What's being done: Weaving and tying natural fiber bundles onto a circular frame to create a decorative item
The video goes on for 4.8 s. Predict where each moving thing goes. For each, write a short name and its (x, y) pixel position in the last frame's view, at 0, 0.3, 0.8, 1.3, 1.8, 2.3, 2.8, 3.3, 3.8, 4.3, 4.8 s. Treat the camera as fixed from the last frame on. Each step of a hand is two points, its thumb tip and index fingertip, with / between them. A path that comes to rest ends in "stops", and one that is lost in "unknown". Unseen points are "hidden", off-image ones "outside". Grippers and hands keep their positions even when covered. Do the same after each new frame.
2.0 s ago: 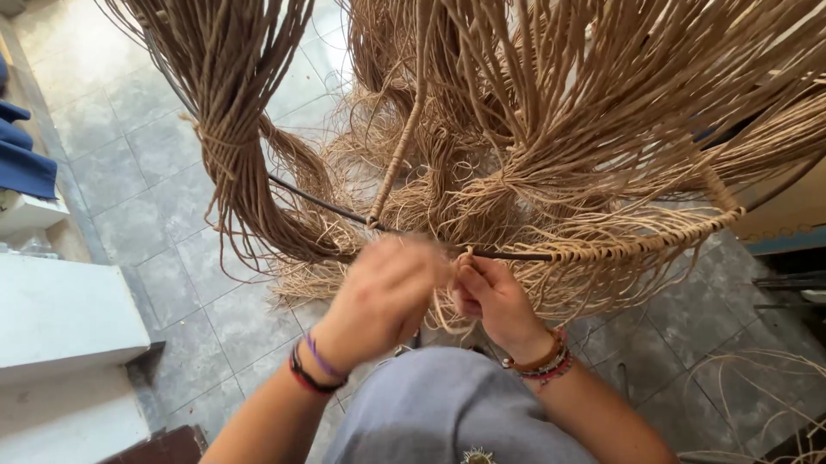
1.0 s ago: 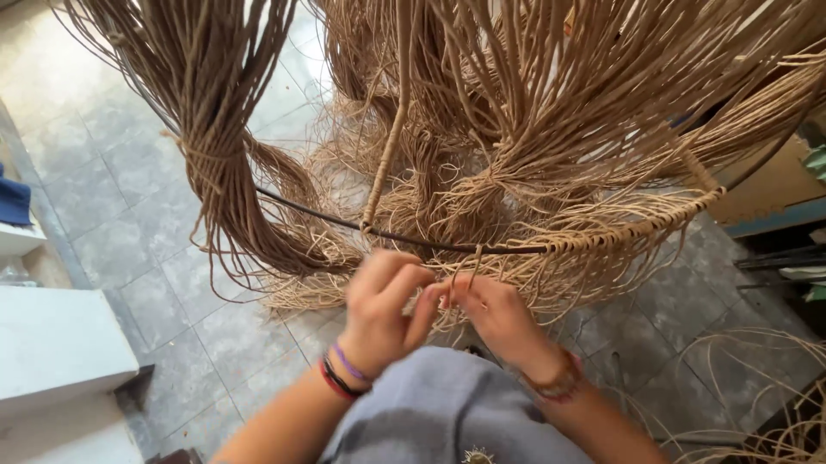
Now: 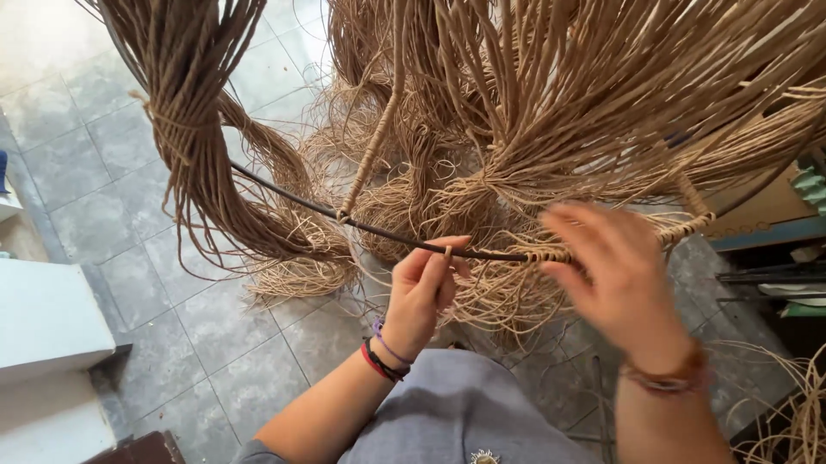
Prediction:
tan fiber strand: (448, 260) (518, 259) (510, 262) hidden hidden hidden hidden hidden hidden hidden hidden
left hand: (442, 253)/(463, 237) (513, 262)/(523, 248) (478, 307)/(445, 305) outside outside outside outside outside outside outside outside
right hand: (541, 267)/(548, 219) (542, 265)/(554, 243) (543, 286)/(554, 248) outside outside outside outside outside outside outside outside

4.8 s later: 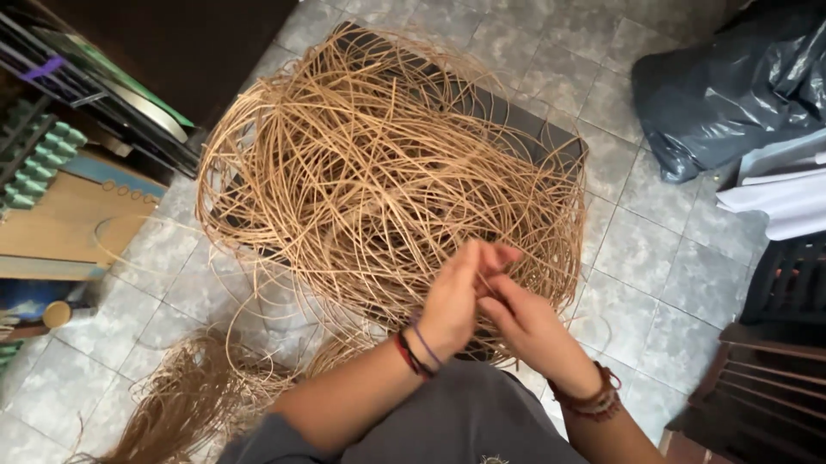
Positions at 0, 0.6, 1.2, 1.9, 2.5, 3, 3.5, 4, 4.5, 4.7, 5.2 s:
tan fiber strand: (485, 281) (483, 293) (482, 307) (479, 286) (466, 287) (469, 401) outside outside outside outside outside
left hand: (473, 242)/(496, 269) (479, 256)/(494, 285) (422, 225)/(442, 245) (428, 218)/(453, 239) (386, 275)/(413, 290) (408, 399)/(441, 385) outside outside outside outside outside
right hand: (482, 304)/(480, 304) (478, 312)/(475, 306) (519, 339)/(526, 367) (519, 320)/(523, 343) (544, 307)/(516, 295) (504, 382)/(484, 386) outside outside outside outside outside

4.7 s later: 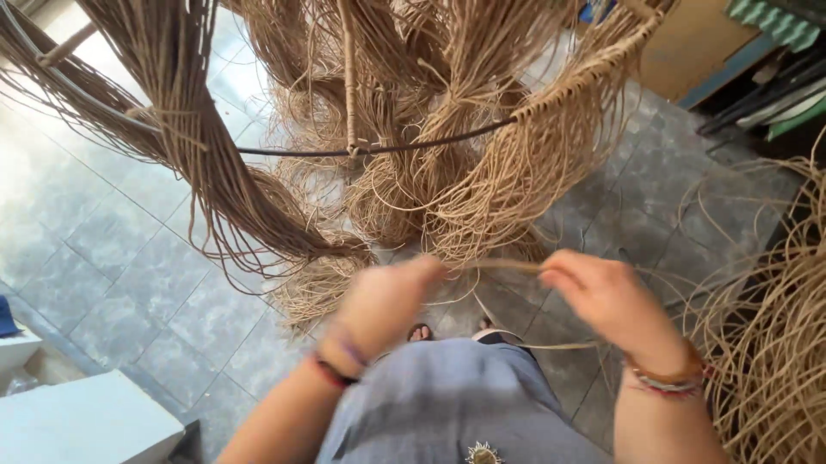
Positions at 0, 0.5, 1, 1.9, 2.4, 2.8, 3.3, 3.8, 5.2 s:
tan fiber strand: (497, 266) (491, 230) (469, 218) (438, 226) (451, 209) (430, 118) (490, 168) (495, 157) (462, 181)
left hand: (427, 279)/(437, 273) (403, 260)/(413, 243) (393, 263)/(392, 255) (368, 235)/(369, 235) (390, 244)/(395, 236) (456, 204)/(458, 162) (467, 201)/(464, 214) (484, 126)/(479, 118) (450, 235)/(457, 243)
right hand: (551, 277)/(542, 278) (545, 230)/(551, 241) (541, 206)/(551, 214) (501, 224)/(510, 237) (518, 197)/(514, 201) (479, 123)/(464, 104) (504, 187)/(489, 176) (495, 161)/(519, 140) (470, 192)/(479, 176)

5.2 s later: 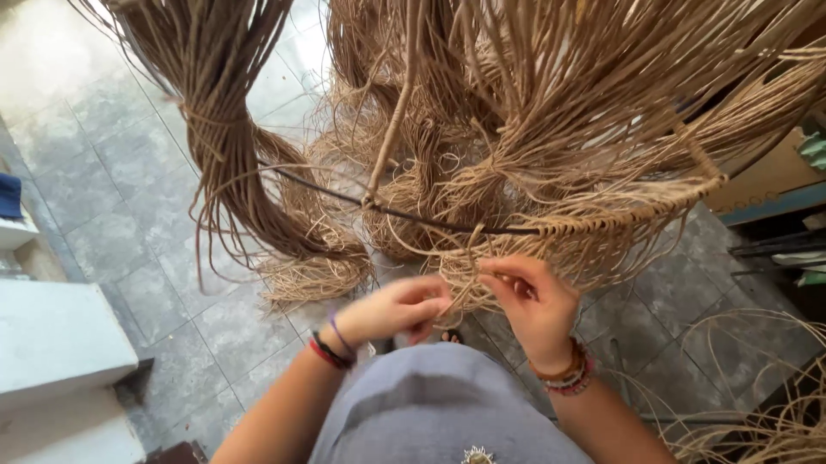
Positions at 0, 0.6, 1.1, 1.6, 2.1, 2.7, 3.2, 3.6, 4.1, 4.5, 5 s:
tan fiber strand: (472, 258) (478, 251) (473, 252) (470, 244) (464, 249) (466, 247) (467, 250) (464, 248) (466, 249) (464, 246) (463, 240)
left hand: (443, 304)/(447, 313) (480, 286)/(481, 272) (463, 317)/(456, 318) (482, 285)/(476, 301) (427, 329)/(418, 327) (457, 318)/(438, 315) (442, 241)/(462, 269) (401, 144)/(404, 196) (404, 250)/(446, 277) (421, 289)/(460, 297) (454, 238)/(444, 235)
right hand: (476, 273)/(490, 262) (485, 265)/(482, 251) (489, 268)/(482, 250) (483, 265)/(474, 249) (482, 263)/(471, 249) (479, 268)/(471, 254) (481, 264)/(482, 252) (478, 264)/(464, 281) (470, 268)/(448, 288) (457, 249)/(447, 263) (457, 249)/(464, 287)

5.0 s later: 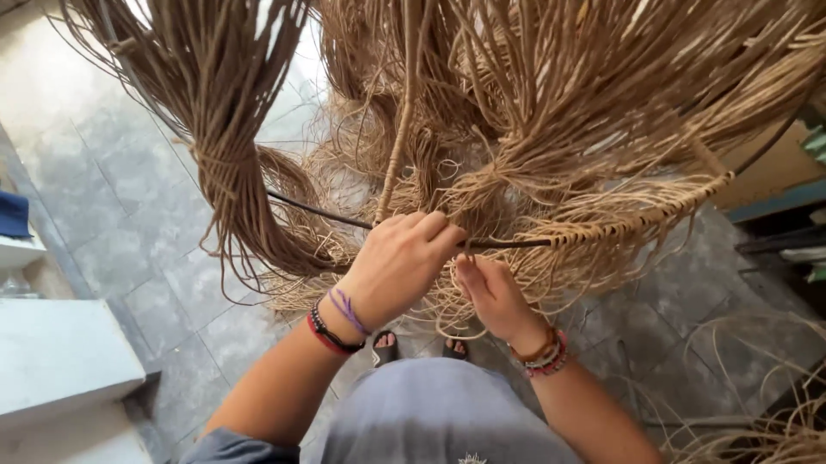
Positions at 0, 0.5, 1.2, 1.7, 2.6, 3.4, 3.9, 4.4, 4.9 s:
tan fiber strand: (466, 253) (523, 240) hidden hidden hidden hidden hidden hidden hidden
left hand: (456, 252)/(446, 248) (515, 244)/(501, 245) (642, 436)/(637, 427) outside outside outside outside outside outside
right hand: (461, 260)/(469, 298) (565, 235)/(561, 220) (605, 422)/(604, 367) outside outside outside outside outside outside

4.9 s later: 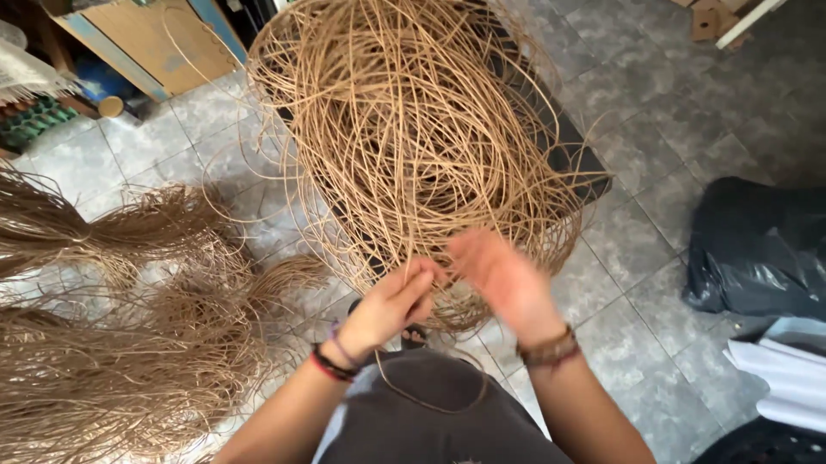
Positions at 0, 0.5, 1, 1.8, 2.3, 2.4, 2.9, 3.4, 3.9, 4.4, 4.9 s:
tan fiber strand: (441, 286) (408, 275) (387, 246) (386, 296) (289, 322) (221, 296) (153, 363) (73, 449) outside outside outside
left hand: (428, 275)/(446, 281) (409, 200)/(440, 205) (409, 165)/(442, 175) (388, 276)/(392, 303) (247, 312)/(275, 273) (223, 304)/(252, 309) (86, 447)/(108, 394) outside outside outside outside
right hand: (485, 235)/(460, 237) (412, 305)/(404, 302) (377, 274)/(382, 289) (387, 253)/(381, 239) (305, 343)/(315, 359) (281, 369)/(294, 374) (213, 389)/(212, 384) (156, 457)/(188, 456) (110, 436)/(136, 452) (100, 429)/(137, 415) (62, 407)/(86, 402)

